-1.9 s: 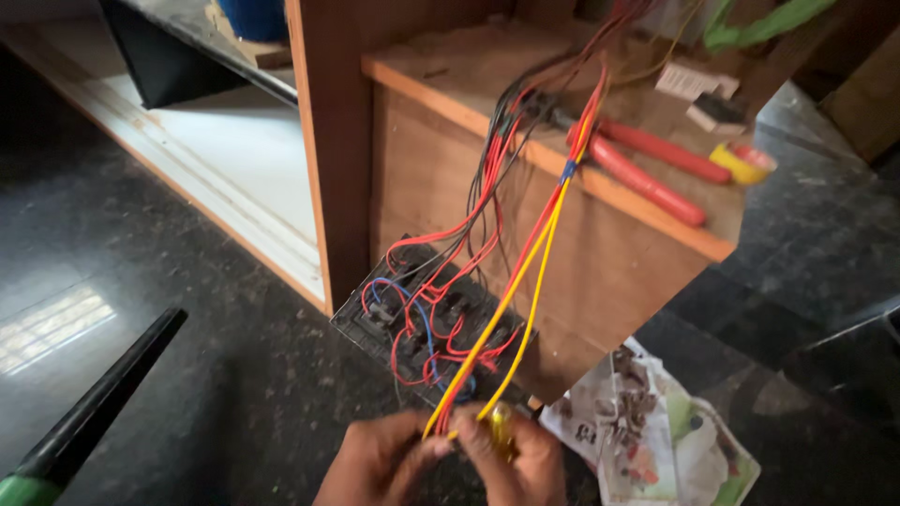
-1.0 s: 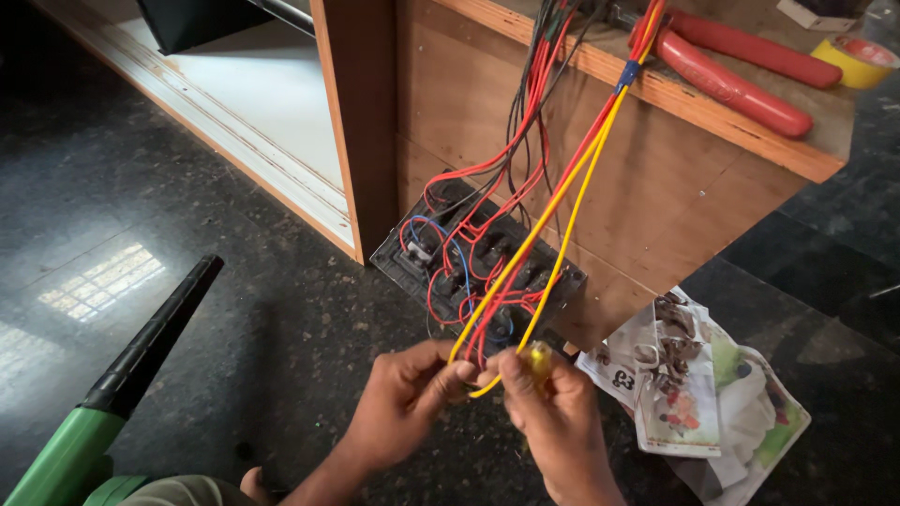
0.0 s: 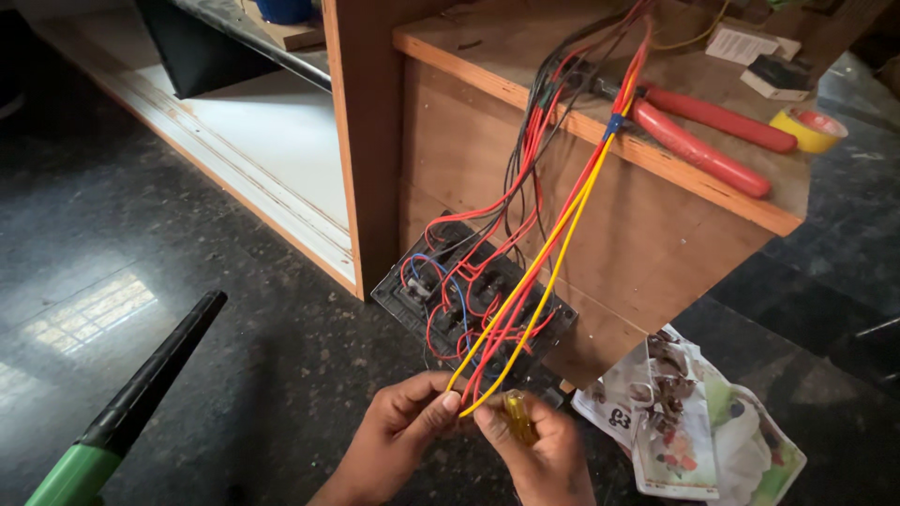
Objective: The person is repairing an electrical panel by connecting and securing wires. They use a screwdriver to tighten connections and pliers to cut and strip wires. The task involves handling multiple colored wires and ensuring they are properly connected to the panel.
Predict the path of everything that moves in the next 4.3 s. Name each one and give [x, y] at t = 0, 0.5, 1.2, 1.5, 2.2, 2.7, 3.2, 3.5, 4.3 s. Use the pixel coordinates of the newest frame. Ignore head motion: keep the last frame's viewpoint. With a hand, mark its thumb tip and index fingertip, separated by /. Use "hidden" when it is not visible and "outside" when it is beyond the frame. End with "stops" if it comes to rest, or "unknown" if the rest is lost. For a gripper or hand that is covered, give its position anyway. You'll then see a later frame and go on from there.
red and yellow wire bundle with blue tape: [532, 281] [527, 286] [567, 245] [539, 229] [541, 232] [532, 231] [542, 237] [539, 238] [538, 243]
yellow-handled screwdriver: [519, 417] [525, 416] [531, 348] [518, 320] [528, 339] [533, 337] [543, 333] [537, 334] [565, 326]
left hand: [452, 402]/[472, 395] [468, 422]/[473, 419] [478, 354]/[474, 343] [473, 321]/[487, 306] [486, 333]/[497, 318] [487, 329]/[495, 319] [488, 335]/[496, 321] [492, 348]/[496, 322] [483, 349]/[487, 332]
right hand: [486, 417]/[478, 413] [500, 410]/[487, 413] [499, 343]/[494, 343] [488, 308]/[482, 325] [496, 323]/[492, 340] [499, 326]/[500, 340] [513, 324]/[505, 324] [507, 322]/[497, 328] [530, 311]/[528, 300]

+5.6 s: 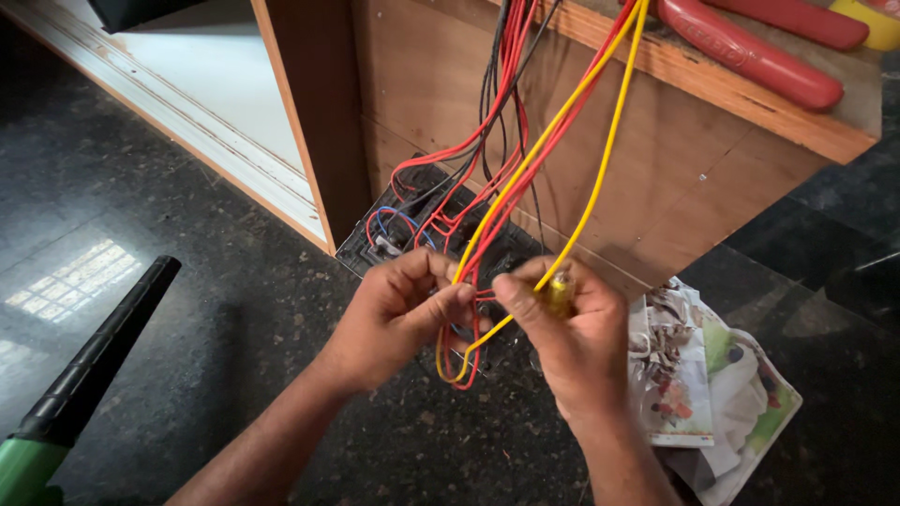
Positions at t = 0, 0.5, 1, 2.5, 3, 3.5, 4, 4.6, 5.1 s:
red and yellow wire bundle with blue tape: [513, 190] [529, 204] [542, 200] [509, 149] [511, 132] [524, 215] [556, 225] [569, 224] [547, 223]
yellow-handled screwdriver: [558, 294] [554, 307] [555, 300] [634, 287] [648, 275] [577, 304] [601, 317] [606, 302] [579, 301]
left hand: [461, 291]/[465, 293] [468, 312]/[464, 315] [472, 319]/[465, 324] [393, 225]/[387, 252] [364, 205]/[380, 226] [451, 314]/[457, 335] [512, 408]/[456, 406] [507, 311]/[500, 273] [513, 358]/[506, 299]
right hand: [509, 285]/[515, 288] [494, 299]/[483, 296] [514, 295]/[502, 278] [602, 254]/[593, 272] [608, 248]/[613, 247] [529, 288]/[520, 272] [544, 281]/[554, 253] [588, 283]/[543, 296] [546, 283]/[518, 296]

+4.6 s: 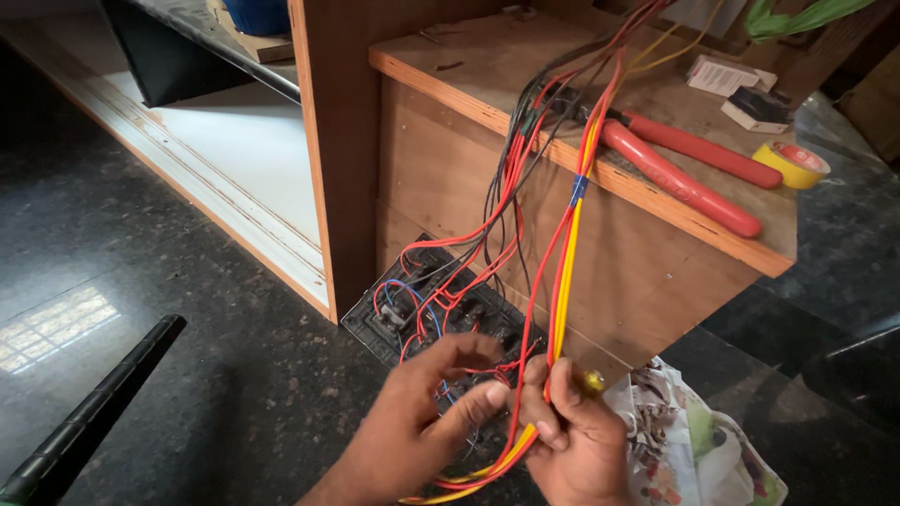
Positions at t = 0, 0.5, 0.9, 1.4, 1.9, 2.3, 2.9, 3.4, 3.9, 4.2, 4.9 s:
red and yellow wire bundle with blue tape: [557, 309] [538, 307] [536, 317] [540, 321] [520, 290] [528, 288] [537, 287] [532, 303] [529, 304] [534, 302] [524, 314]
yellow-handled screwdriver: [591, 384] [566, 381] [567, 375] [566, 384] [526, 396] [539, 393] [568, 367] [551, 368] [543, 369] [565, 374] [584, 388]
left hand: [502, 393]/[495, 355] [505, 437]/[500, 377] [466, 377]/[465, 382] [489, 434]/[500, 429] [375, 292]/[393, 306] [421, 341]/[417, 341] [422, 344]/[465, 369] [456, 376]/[470, 416] [458, 371]/[461, 409] [460, 382]/[457, 429] [488, 439]/[486, 479]
right hand: [574, 364]/[533, 375] [537, 363]/[510, 372] [546, 358]/[535, 392] [551, 352]/[540, 394] [490, 395]/[490, 410] [502, 392]/[497, 398] [549, 352]/[530, 369] [545, 351]/[523, 379] [532, 354]/[513, 385] [550, 364]/[529, 364] [542, 374]/[534, 368]

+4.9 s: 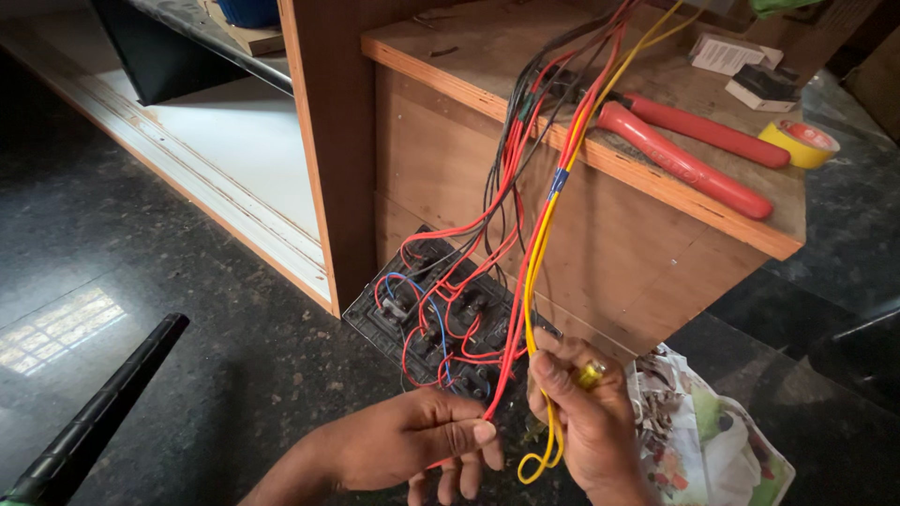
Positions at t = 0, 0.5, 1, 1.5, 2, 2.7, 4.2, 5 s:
red and yellow wire bundle with blue tape: [525, 302] [521, 298] [516, 287] [505, 294] [504, 296] [498, 301] [502, 307] [515, 314]
yellow-handled screwdriver: [588, 375] [570, 370] [567, 364] [539, 379] [478, 406] hidden [575, 378] [571, 396]
left hand: [490, 430]/[490, 469] [487, 413]/[484, 448] [469, 357]/[493, 348] [448, 386]/[468, 325] [457, 393]/[472, 328] [460, 389]/[475, 379] [485, 405]/[485, 432] [483, 422]/[505, 418]
right hand: [544, 363]/[536, 357] [530, 351]/[525, 332] [528, 346]/[513, 332] [495, 355]/[478, 358] [471, 401]/[470, 347] [463, 444]/[489, 372] [534, 368]/[518, 347] [513, 413]/[518, 417]

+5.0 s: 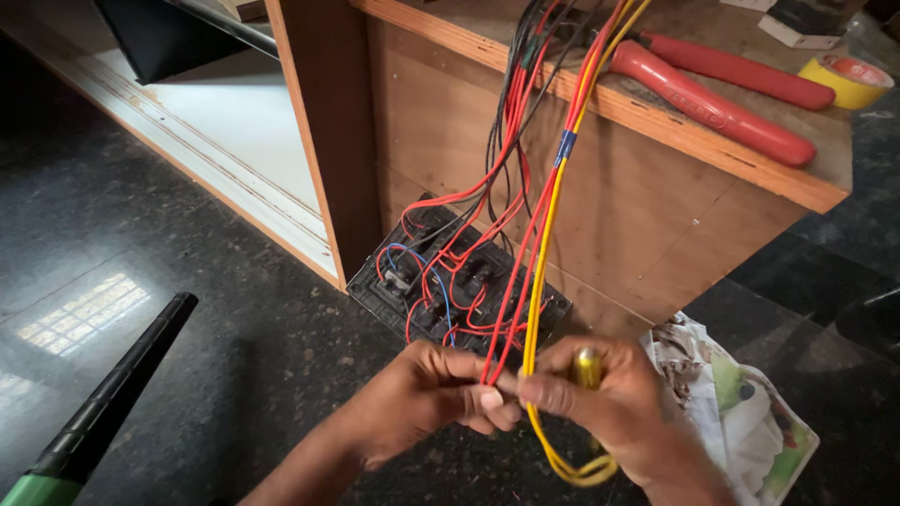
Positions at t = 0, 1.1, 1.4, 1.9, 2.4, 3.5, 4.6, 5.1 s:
red and yellow wire bundle with blue tape: [529, 288] [505, 281] [506, 277] [505, 288] [509, 282] [513, 289] [493, 245] [657, 94]
yellow-handled screwdriver: [588, 371] [515, 364] [504, 387] [496, 419] [500, 431] [482, 471] hidden [709, 194]
left hand: [497, 398]/[519, 393] [487, 416]/[512, 407] [470, 431]/[495, 425] [453, 418]/[472, 441] [465, 435]/[480, 441] [468, 445]/[464, 433] [459, 431]/[444, 453] [490, 330]/[472, 256]
right hand: [528, 388]/[533, 393] [473, 366]/[475, 373] [466, 395]/[469, 406] [460, 425]/[458, 432] [465, 434]/[473, 449] [475, 462]/[481, 453] [441, 472]/[442, 464] [642, 181]/[645, 214]

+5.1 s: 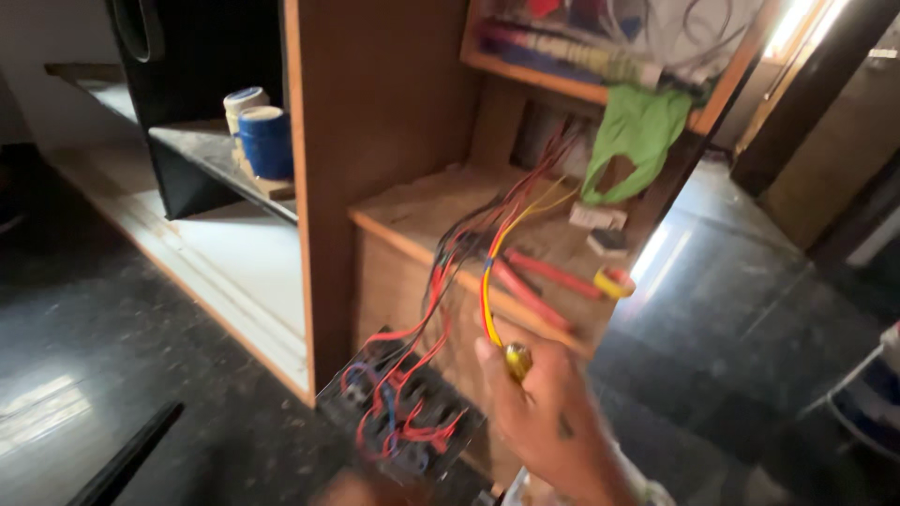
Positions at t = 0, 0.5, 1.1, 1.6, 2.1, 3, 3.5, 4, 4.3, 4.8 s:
red and yellow wire bundle with blue tape: [488, 302] [690, 58] [596, 159] [538, 137] [565, 158] [542, 196] [556, 170] [543, 164] [538, 158] [562, 154]
yellow-handled screwdriver: [516, 361] [826, 74] [626, 160] [605, 150] [585, 141] [571, 169] [585, 155] [571, 154] [566, 174] hidden
left hand: [396, 443]/[390, 387] [533, 128]/[537, 152] [545, 158]/[557, 172] [470, 97]/[497, 112] [564, 132]/[580, 163] [541, 133]/[546, 168] [568, 157]/[536, 159] [540, 147]/[547, 171] [535, 147]/[531, 167] [552, 124]/[538, 141]
right hand: [477, 354]/[486, 369] [762, 86]/[757, 98] [599, 181]/[627, 180] [569, 192]/[572, 192] [570, 159]/[568, 162] [549, 170]/[548, 185] [565, 153]/[575, 169] [554, 149]/[566, 170] [549, 177]/[539, 151] [579, 176]/[580, 162]

